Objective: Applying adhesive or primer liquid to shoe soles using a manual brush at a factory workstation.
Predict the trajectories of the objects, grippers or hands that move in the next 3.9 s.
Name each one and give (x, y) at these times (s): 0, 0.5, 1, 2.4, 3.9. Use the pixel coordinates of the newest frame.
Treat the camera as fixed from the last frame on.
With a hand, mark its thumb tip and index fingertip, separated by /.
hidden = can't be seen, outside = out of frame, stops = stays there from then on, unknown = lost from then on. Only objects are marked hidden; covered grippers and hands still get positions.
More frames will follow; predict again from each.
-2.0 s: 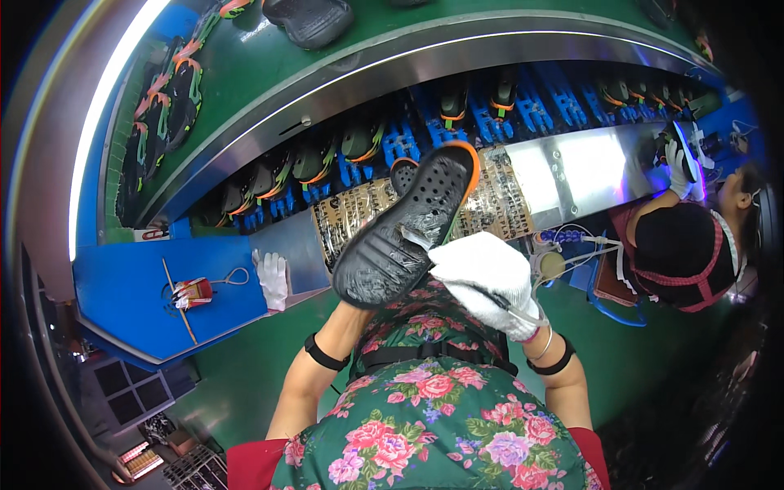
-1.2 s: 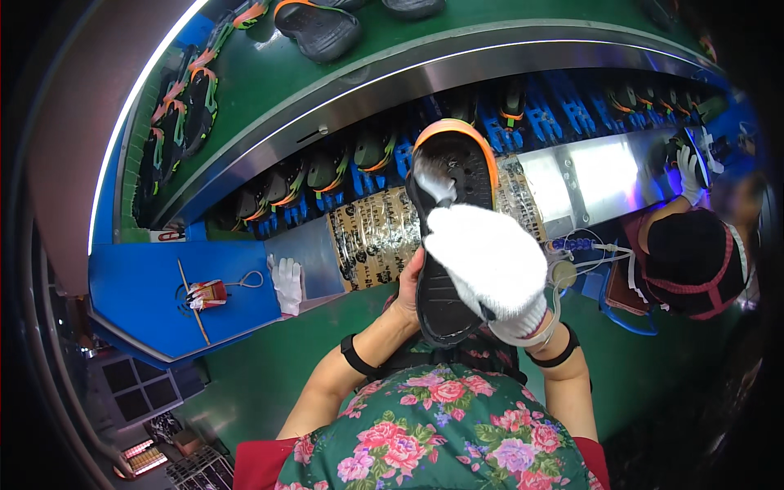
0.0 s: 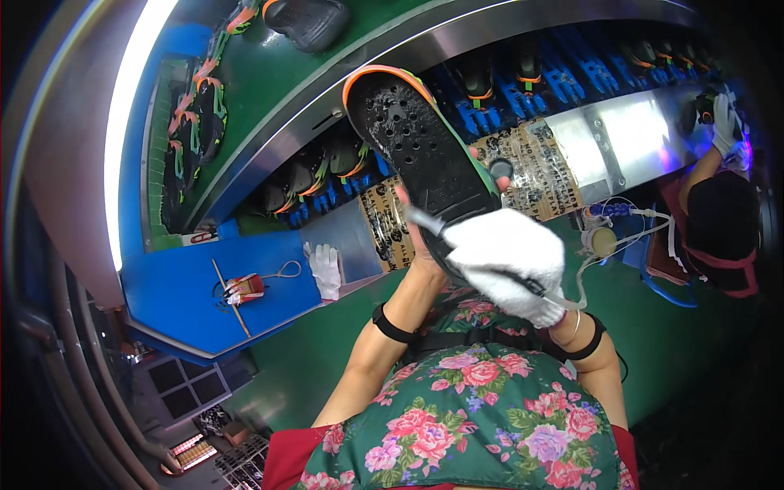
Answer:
brush with feed tube: (451, 235) (456, 249) (460, 276) (476, 225) (499, 222)
black shoe sole with orange and green trim: (426, 169) (415, 159) (424, 164) (447, 179) hidden
left hand: (388, 183)/(477, 153) (374, 174)/(453, 137) (361, 181)/(454, 143) (416, 187)/(469, 182) outside
right hand: (465, 262)/(453, 252) (464, 287)/(450, 272) (463, 299)/(457, 291) (485, 232)/(478, 223) (492, 226)/(489, 214)

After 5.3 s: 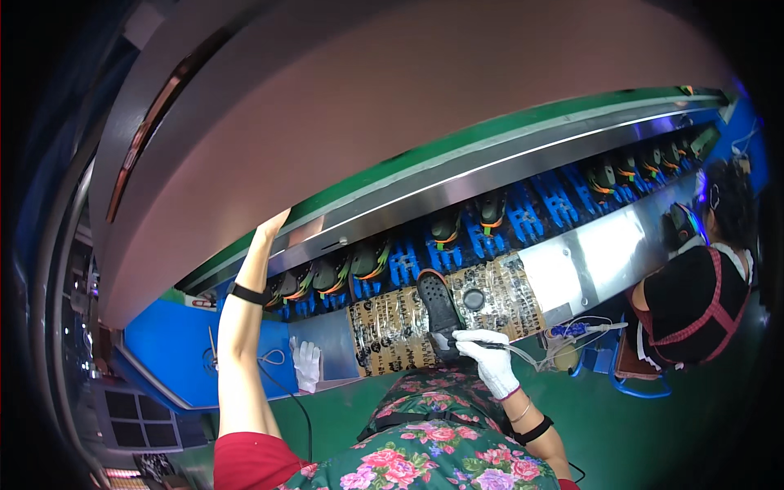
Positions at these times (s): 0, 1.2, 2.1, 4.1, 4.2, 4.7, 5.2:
brush with feed tube: (469, 342) (482, 326) (451, 336) (426, 330) (417, 332) (415, 365) (414, 365)
black shoe sole with orange and green trim: hidden (316, 212) (428, 365) (423, 323) (423, 321) (402, 315) (390, 305)
left hand: (296, 183)/(298, 178) (240, 243)/(239, 222) (387, 337)/(454, 350) (380, 321)/(436, 312) (389, 325)/(438, 316) (358, 313)/(433, 312) (343, 307)/(423, 311)
right hand: (462, 346)/(459, 336) (480, 326)/(476, 314) (441, 343)/(441, 322) (436, 356)/(423, 340) (427, 366)/(412, 349) (425, 383)/(412, 371) (420, 391)/(409, 384)

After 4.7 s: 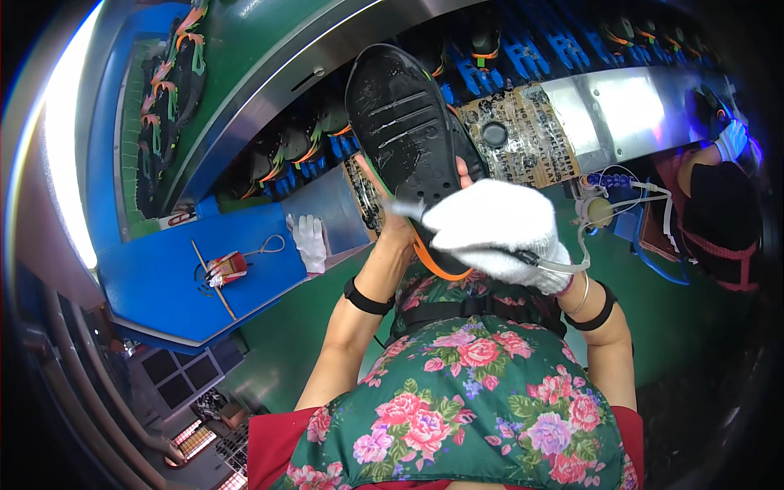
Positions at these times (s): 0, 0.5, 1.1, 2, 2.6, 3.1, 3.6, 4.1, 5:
brush with feed tube: (439, 220) (437, 220) (457, 223) (465, 242) (474, 228) (463, 257) (464, 239) (504, 185) (487, 130)
black shoe sole with orange and green trim: (407, 157) (389, 143) (364, 138) (377, 130) (391, 123) (435, 147) (477, 153) (468, 178) (467, 168)
left hand: (349, 165)/(448, 148) (327, 160)/(436, 146) (300, 169)/(416, 130) (339, 147)/(425, 129) (309, 144)/(426, 109) (328, 124)/(464, 110) (397, 109)/(485, 140) (444, 166)/(479, 162) (413, 180)/(483, 166)
right hand: (455, 245)/(438, 229) (450, 257)/(435, 250) (465, 245)/(464, 238) (472, 260)/(467, 249) (480, 245)/(478, 238) (474, 280)/(466, 272) (476, 276)/(465, 273) (506, 197)/(502, 188) (502, 187)/(477, 157)

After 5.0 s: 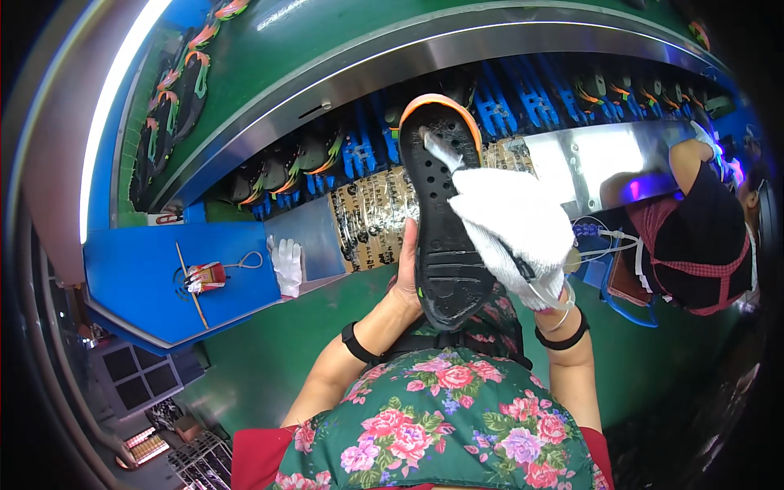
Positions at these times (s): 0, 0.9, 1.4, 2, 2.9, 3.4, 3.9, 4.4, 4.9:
brush with feed tube: (468, 179) (443, 203) (437, 236) (423, 273) (420, 279) (420, 289) (451, 229) (481, 200) (455, 223)
black shoe sole with orange and green trim: (446, 211) (429, 190) (404, 178) (399, 177) (418, 186) (449, 189) (412, 178) (255, 194) hidden
left hand: (395, 217)/(460, 210) (390, 203)/(448, 193) (368, 184)/(445, 166) (351, 174)/(432, 153) (340, 181)/(433, 159) (385, 175)/(438, 171) (374, 171)/(428, 168) (261, 228)/(347, 169) (186, 133)/(206, 95)
right hand: (476, 228)/(457, 201) (454, 249)/(440, 233) (442, 260)/(436, 248) (431, 291)/(419, 282) (427, 308)/(414, 302) (433, 318)/(419, 313) (454, 237)/(448, 227) (483, 213)/(482, 198) (454, 230)/(451, 216)

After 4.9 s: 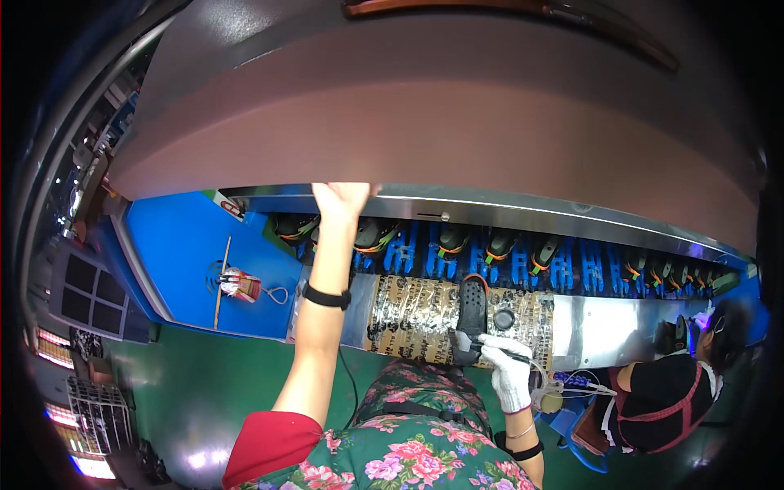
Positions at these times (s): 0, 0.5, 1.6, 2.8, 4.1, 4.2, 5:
brush with feed tube: (490, 347) (499, 353) (517, 342) (491, 311) (468, 358) (473, 359) (478, 367)
black shoe sole with orange and green trim: hidden hidden (451, 362) (473, 326) (456, 298) (456, 297) (456, 283)
left hand: (310, 154)/(343, 135) (516, 155)/(510, 140) (422, 311)/(480, 337) (433, 306)/(483, 312) (416, 281)/(485, 315) (415, 280)/(484, 315) (396, 270)/(482, 290)
right hand: (487, 352)/(489, 340) (493, 353)/(496, 342) (510, 349)/(514, 330) (482, 354)/(486, 330) (468, 378)/(468, 364) (470, 381)/(472, 367) (475, 388)/(478, 379)

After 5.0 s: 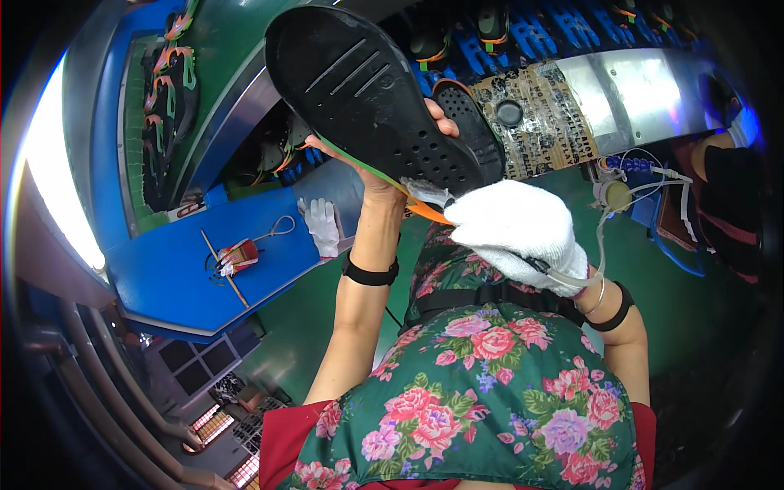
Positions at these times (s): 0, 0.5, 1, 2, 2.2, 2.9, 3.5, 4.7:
brush with feed tube: (463, 208) (476, 211) (465, 220) (488, 213) (475, 262) (510, 201) (508, 178) (492, 137)
black shoe sole with orange and green trim: (374, 113) (369, 106) (379, 95) (420, 107) (447, 118) (465, 140) (469, 146) (457, 140)
left hand: (298, 151)/(414, 100) (301, 138)/(421, 99) (304, 128)/(424, 91) (329, 95)/(451, 71) (340, 86)/(477, 78) (418, 101)/(485, 119) (397, 145)/(463, 128) (414, 154)/(483, 141)
right hand: (475, 239)/(467, 229) (484, 241)/(474, 230) (474, 266)/(461, 246) (492, 244)/(487, 234) (486, 286)/(477, 280) (504, 213)/(502, 203) (512, 197)/(504, 191) (505, 177)/(492, 152)

